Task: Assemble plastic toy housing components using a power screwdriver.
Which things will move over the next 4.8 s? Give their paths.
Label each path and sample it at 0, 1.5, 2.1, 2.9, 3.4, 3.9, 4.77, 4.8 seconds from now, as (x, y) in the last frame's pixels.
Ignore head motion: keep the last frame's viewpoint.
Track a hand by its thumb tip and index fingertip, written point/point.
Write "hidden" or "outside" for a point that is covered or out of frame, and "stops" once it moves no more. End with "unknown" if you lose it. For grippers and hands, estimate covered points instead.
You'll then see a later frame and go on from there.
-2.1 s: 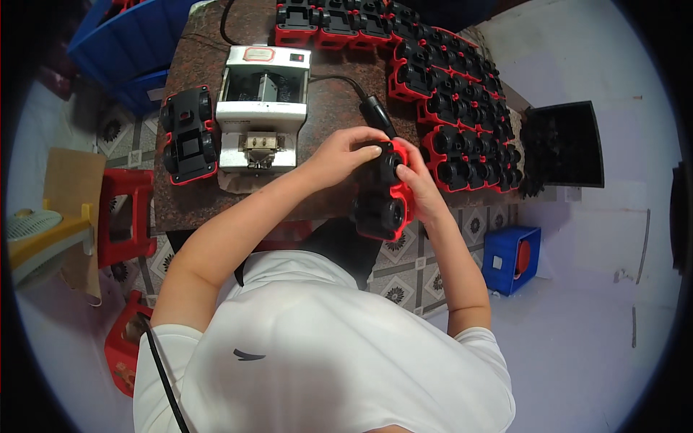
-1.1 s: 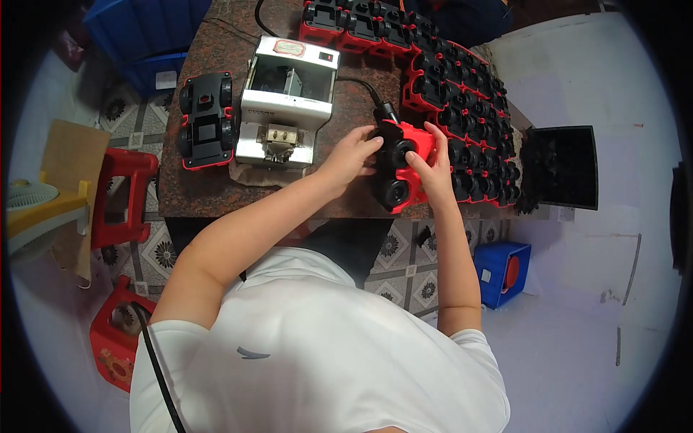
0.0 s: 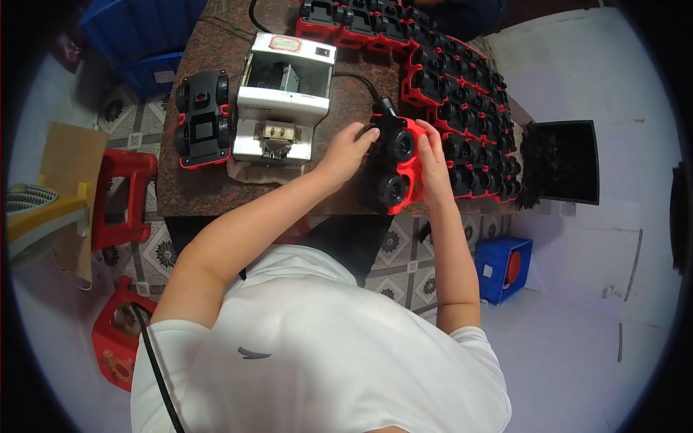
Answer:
red and black toy car: (391, 163) (351, 157) (352, 157) (345, 173) stops
black corded power screwdriver: (386, 108) (386, 108) (386, 108) (402, 135) (383, 133) (409, 153) (432, 147) (437, 142)
left hand: (377, 131)/(378, 139) (356, 148)/(342, 133) (355, 151)/(344, 133) (349, 166)/(341, 145) stops
right hand: (421, 132)/(416, 121) (381, 176)/(371, 179) (362, 192)/(342, 211) (402, 161)/(407, 160) (374, 140)/(385, 129) (403, 136)/(403, 118) (419, 136)/(425, 123) (423, 134)/(430, 122)

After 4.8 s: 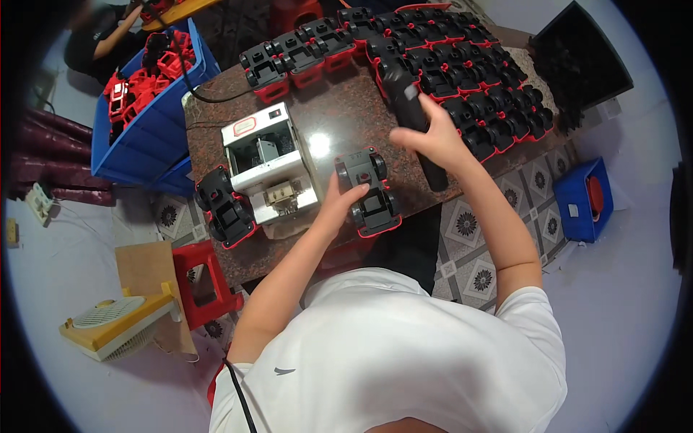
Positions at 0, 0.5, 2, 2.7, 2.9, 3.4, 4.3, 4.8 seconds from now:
red and black toy car: (367, 192) (368, 193) (376, 191) (382, 182) (389, 182) (394, 194) (375, 190) (377, 190)
black corded power screwdriver: (415, 128) (414, 96) (397, 109) (283, 174) (283, 180) (287, 204) (373, 104) (365, 105)
left hand: (363, 185)/(354, 166) (365, 185)/(356, 164) (373, 184)/(356, 161) (377, 171)/(365, 151) (378, 170)/(365, 151) (371, 177)/(355, 160) (373, 186)/(353, 159) (375, 187)/(355, 162)
right hand: (397, 128)/(401, 112) (378, 97)/(402, 72) (376, 117)/(381, 72) (253, 211)/(259, 158) (257, 211)/(264, 157) (259, 233)/(263, 179) (337, 113)/(350, 74) (338, 106)/(350, 83)

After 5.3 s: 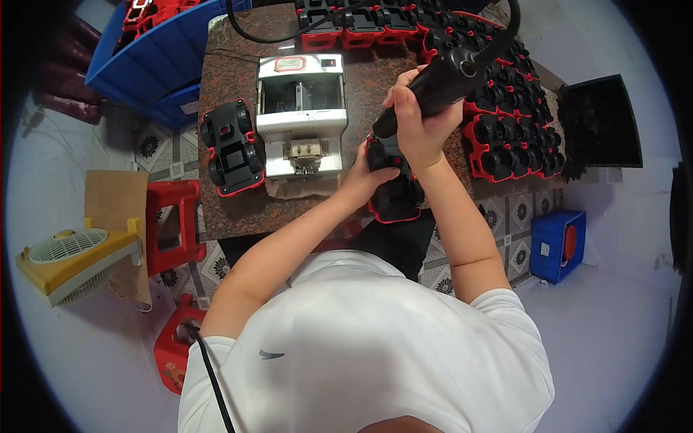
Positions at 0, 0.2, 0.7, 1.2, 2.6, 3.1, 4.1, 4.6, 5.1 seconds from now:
red and black toy car: (394, 179) (393, 178) (410, 173) (402, 165) (393, 147) (414, 167) (396, 151) stops
black corded power screwdriver: (430, 92) (427, 84) (341, 151) (333, 109) (466, 169) (369, 142) (516, 177) (503, 175) (497, 164)
left hand: (396, 171)/(378, 139) (396, 171)/(379, 138) (379, 164)/(362, 130) (397, 150)/(377, 120) (398, 145)/(383, 122) (405, 139)/(379, 112) (396, 144)/(378, 124) stops
right hand: (395, 86)/(417, 67) (392, 82)/(414, 61) (295, 186)/(312, 127) (304, 113)/(312, 89) (418, 179)/(451, 136) (327, 167)/(353, 102) (519, 181)/(527, 138) (491, 171)/(508, 141) (473, 160)/(489, 132)

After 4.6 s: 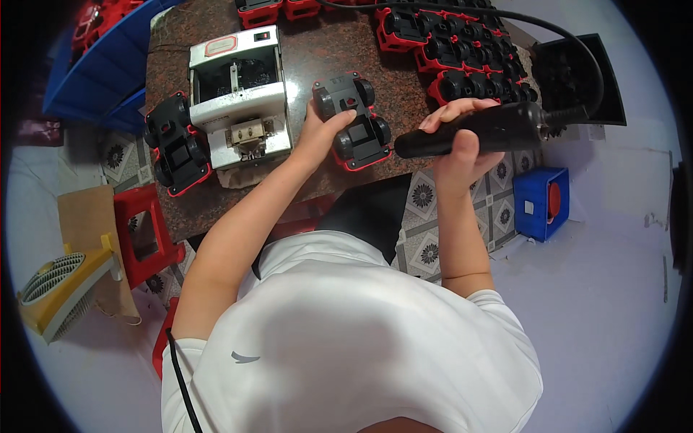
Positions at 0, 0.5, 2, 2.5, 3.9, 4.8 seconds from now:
red and black toy car: (352, 121) (351, 122) (108, 188) hidden hidden hidden
black corded power screwdriver: (473, 132) (464, 120) (423, 138) (408, 137) (487, 154) (504, 122)
red and black toy car: (258, 11) (258, 11) (258, 11) (258, 11) (258, 11) outside
left hand: (350, 111)/(333, 95) (350, 114)/(333, 97) (101, 191)/(114, 171) (148, 122)/(135, 105) (297, 143)/(308, 129) (192, 21)/outside
right hand: (457, 129)/(475, 94) (434, 117)/(452, 85) (417, 144)/(413, 94) (399, 135)/(402, 98) (447, 193)/(464, 112) (496, 141)/(487, 87)

